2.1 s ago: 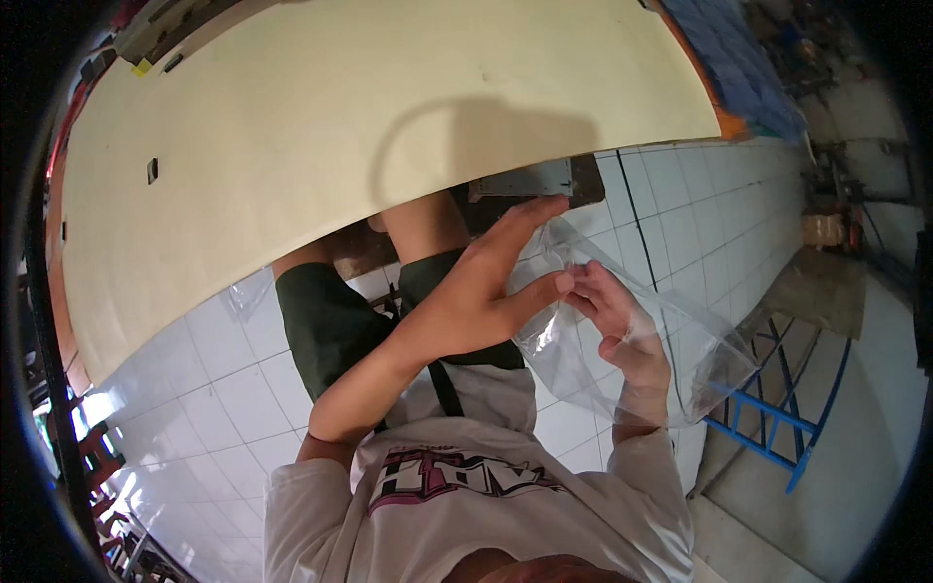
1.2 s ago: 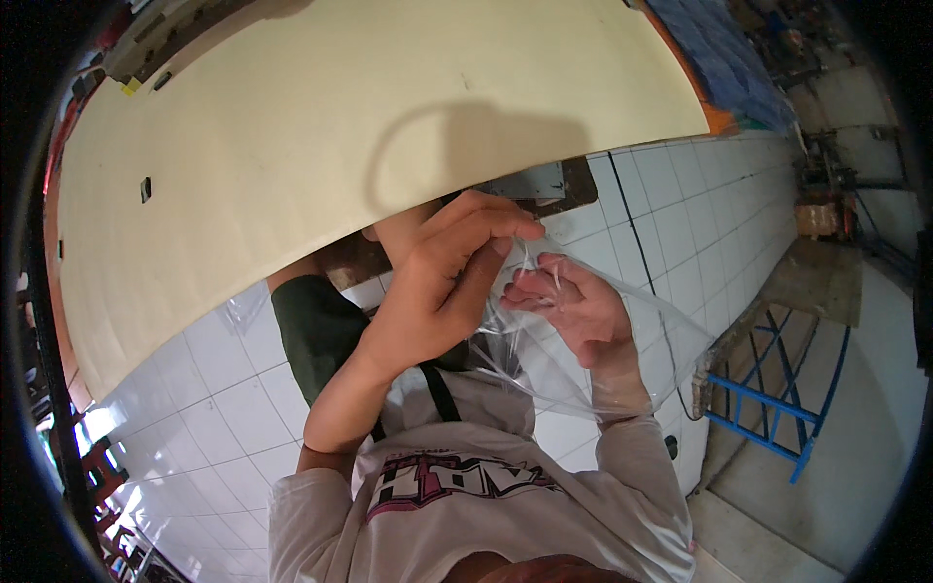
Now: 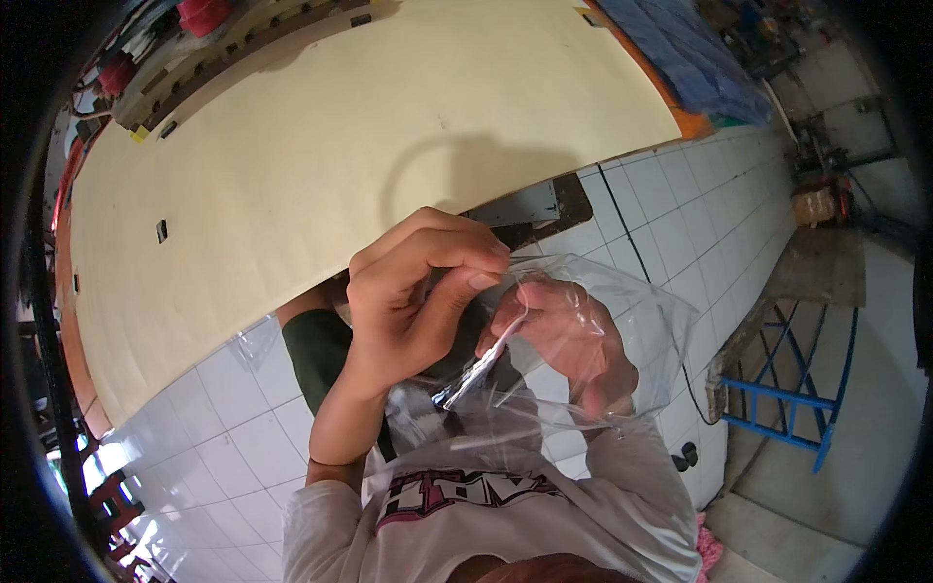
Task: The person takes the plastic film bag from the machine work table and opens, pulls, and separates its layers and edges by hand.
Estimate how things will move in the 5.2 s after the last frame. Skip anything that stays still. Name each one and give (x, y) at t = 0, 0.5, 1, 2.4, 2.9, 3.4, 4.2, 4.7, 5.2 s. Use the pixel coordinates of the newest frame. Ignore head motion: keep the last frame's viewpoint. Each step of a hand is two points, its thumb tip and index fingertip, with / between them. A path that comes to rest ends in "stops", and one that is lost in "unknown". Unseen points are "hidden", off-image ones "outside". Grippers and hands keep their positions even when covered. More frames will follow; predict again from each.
clear plastic film bag: (539, 357) (548, 360) (537, 367) (494, 367) (496, 357) (492, 319) (529, 260) (685, 295) (576, 264)
left hand: (486, 261)/(494, 255) (445, 249)/(453, 245) (477, 336)/(518, 249) (515, 343)/(500, 299) (536, 329)/(514, 300) (504, 184)/(524, 187) (472, 154)/(491, 154) (561, 268)/(577, 251) (547, 269)/(556, 218)
right hand: (623, 428)/(512, 284) (580, 458)/(524, 268) (561, 453)/(486, 286) (611, 409)/(485, 239) (627, 387)/(506, 227) (632, 326)/(506, 175) (646, 320)/(609, 278) (822, 289)/(816, 259) (523, 328)/(509, 308)

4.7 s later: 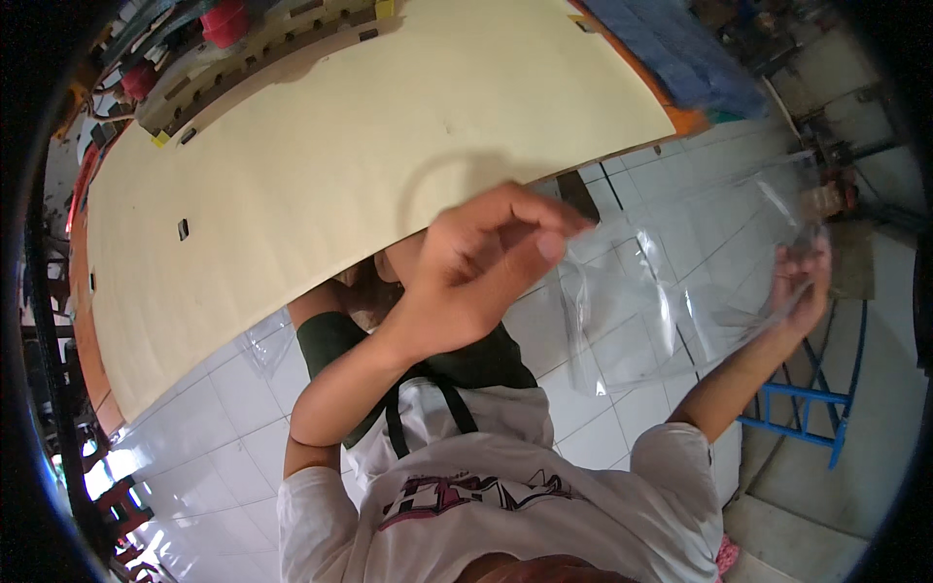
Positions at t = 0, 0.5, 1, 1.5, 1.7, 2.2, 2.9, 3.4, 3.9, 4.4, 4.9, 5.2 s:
clear plastic film bag: (678, 277) (569, 249) (531, 273) (524, 285) (529, 283) (515, 325) (551, 294) (528, 300) (509, 300) (503, 291) (492, 294) (491, 294)
left hand: (551, 248)/(564, 232) (539, 252)/(544, 205) (524, 243)/(557, 217) (577, 249)/(576, 243) (619, 233)/(592, 231) (591, 261)/(587, 254) (540, 198)/(516, 95) (535, 218)/(539, 157) (506, 208)/(519, 157) (498, 206)/(497, 167) (485, 206)/(485, 163) (486, 204)/(491, 165)
right hand: (819, 268)/(811, 239) (523, 314)/(510, 296) (429, 356)/(414, 340) (440, 380)/(433, 370) (445, 386)/(443, 377) (630, 283)/(655, 233) (643, 267)/(649, 248) (582, 194)/(590, 174) (562, 188)/(572, 167) (535, 186)/(554, 159) (517, 187)/(535, 158) (512, 184)/(531, 157)

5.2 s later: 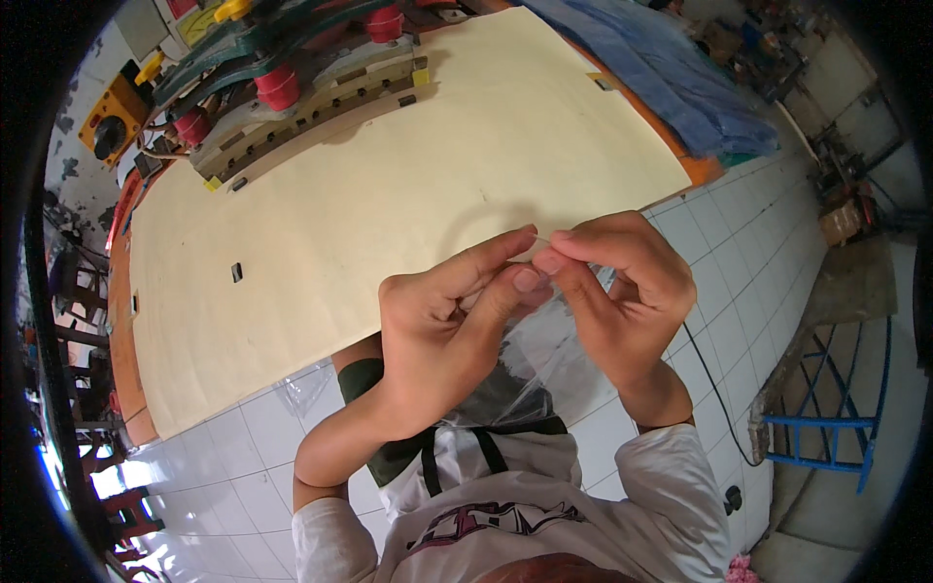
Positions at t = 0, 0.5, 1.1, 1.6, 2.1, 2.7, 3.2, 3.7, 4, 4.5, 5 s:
clear plastic film bag: (528, 350) (524, 351) (539, 355) (620, 341) (663, 366) (650, 336) (622, 324) (624, 333) (605, 306) (610, 343) (596, 343)
left hand: (525, 274)/(527, 238) (523, 277)/(527, 241) (530, 293)/(524, 245) (528, 364)/(530, 336) (546, 364)/(543, 346) (543, 387)/(534, 334) (485, 330)/(503, 306) (494, 337)/(496, 320) (475, 332)/(474, 331) (472, 348)/(472, 336) (467, 348)/(465, 340)
right hand: (545, 256)/(561, 235) (545, 255)/(551, 236) (568, 252)/(573, 241) (797, 237)/(791, 224) (867, 235)/(861, 214) (821, 178)/(812, 166) (846, 213)/(836, 190) (844, 209)/(836, 186) (810, 183)/(802, 167) (793, 173)/(789, 164) (780, 172)/(776, 167)

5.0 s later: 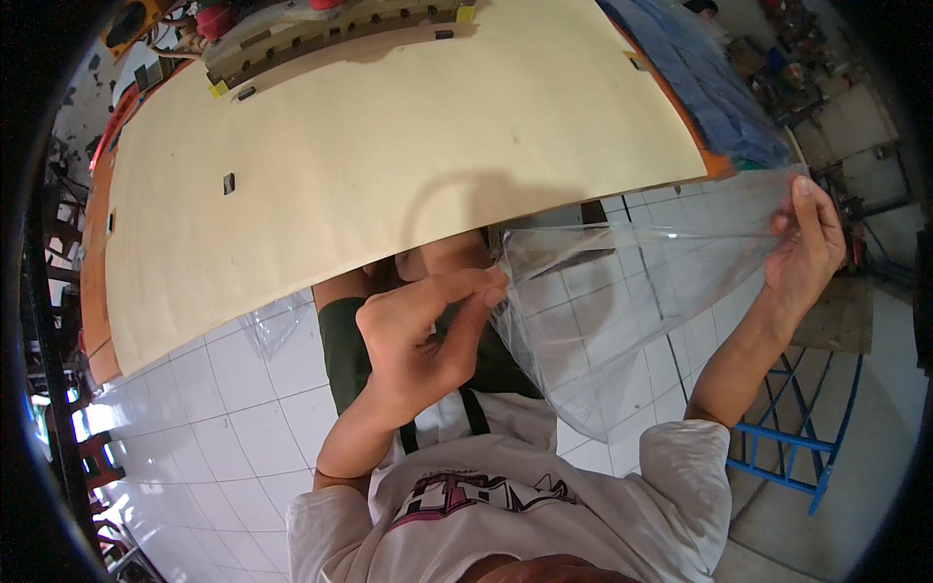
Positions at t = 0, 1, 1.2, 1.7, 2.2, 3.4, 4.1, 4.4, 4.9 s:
clear plastic film bag: (620, 299) (609, 316) (596, 310) (594, 301) (572, 303) (583, 276) (504, 247) (504, 243) (510, 261)
left hand: (487, 286)/(490, 275) (441, 326)/(463, 298) (441, 332)/(473, 278) (440, 352)/(479, 291) (431, 376)/(480, 285) (374, 335)/(384, 330) (355, 267)/(342, 239) (356, 257)/(349, 237) (367, 270)/(379, 251)
right hand: (802, 181)/(798, 176) (740, 132)/(726, 129) (701, 108)/(691, 118) (680, 99)/(669, 105) (654, 92)/(648, 99) (759, 130)/(743, 119) (774, 134)/(762, 128) (763, 132)/(752, 129) (762, 140)/(753, 137)

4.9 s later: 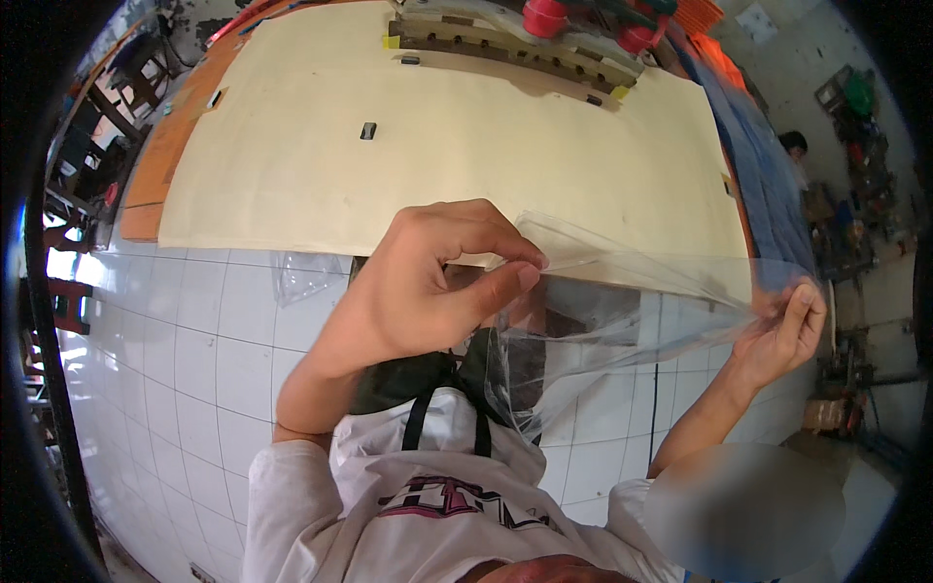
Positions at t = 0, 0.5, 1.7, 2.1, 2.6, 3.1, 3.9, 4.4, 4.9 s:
clear plastic film bag: (605, 313) (607, 315) (569, 350) (537, 386) (537, 387) (539, 377) (549, 375) (576, 359) (543, 348)
left hand: (510, 270)/(523, 260) (519, 285)/(526, 273) (471, 252)/(464, 268) (451, 321)/(474, 298) (459, 340)/(486, 320) (468, 328)/(486, 315) (434, 346)/(491, 316) (424, 306)/(450, 287) (379, 158)/(393, 84)
right hand: (808, 289)/(803, 285) (811, 296)/(804, 294) (765, 316)/(754, 318) (733, 347)/(723, 347) (730, 351)/(720, 351) (720, 333)/(710, 333) (714, 331)/(705, 335) (713, 321)/(701, 330) (773, 265)/(757, 278)

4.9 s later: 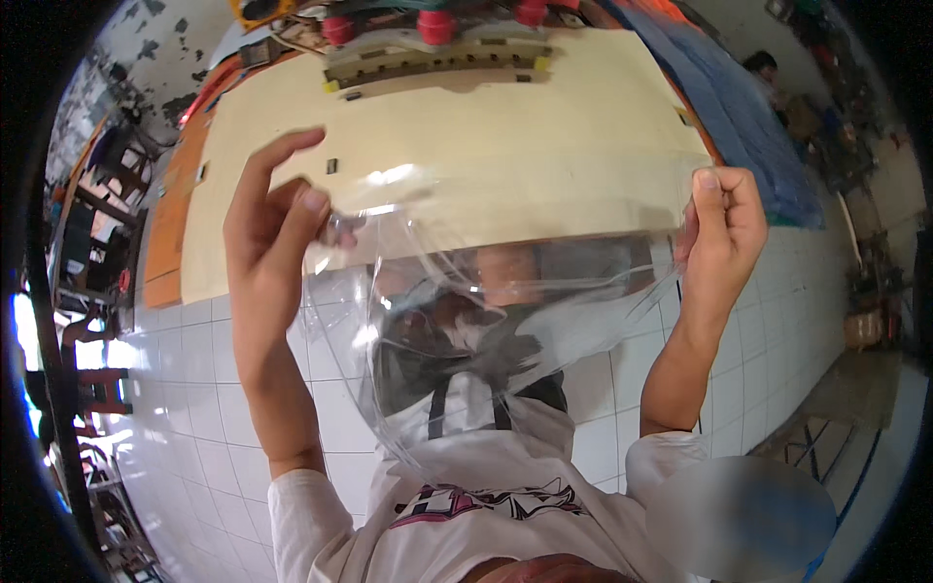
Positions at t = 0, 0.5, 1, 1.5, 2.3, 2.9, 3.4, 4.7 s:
clear plastic film bag: (481, 299) (458, 219) (454, 213) (451, 216) (446, 199) (447, 211) (445, 215) (461, 199)
left hand: (321, 193)/(319, 137) (340, 111)/(333, 102) (350, 118)/(343, 114) (353, 121)/(336, 122) (368, 85)/(358, 98) (370, 108)/(364, 119) (351, 112)/(357, 115) (362, 128)/(389, 120)
right hand: (705, 170)/(696, 188) (574, 84)/(576, 98) (538, 97)/(542, 107) (541, 102)/(544, 102) (543, 104)/(545, 104) (541, 102)/(547, 106) (542, 101)/(546, 105) (583, 82)/(583, 95)

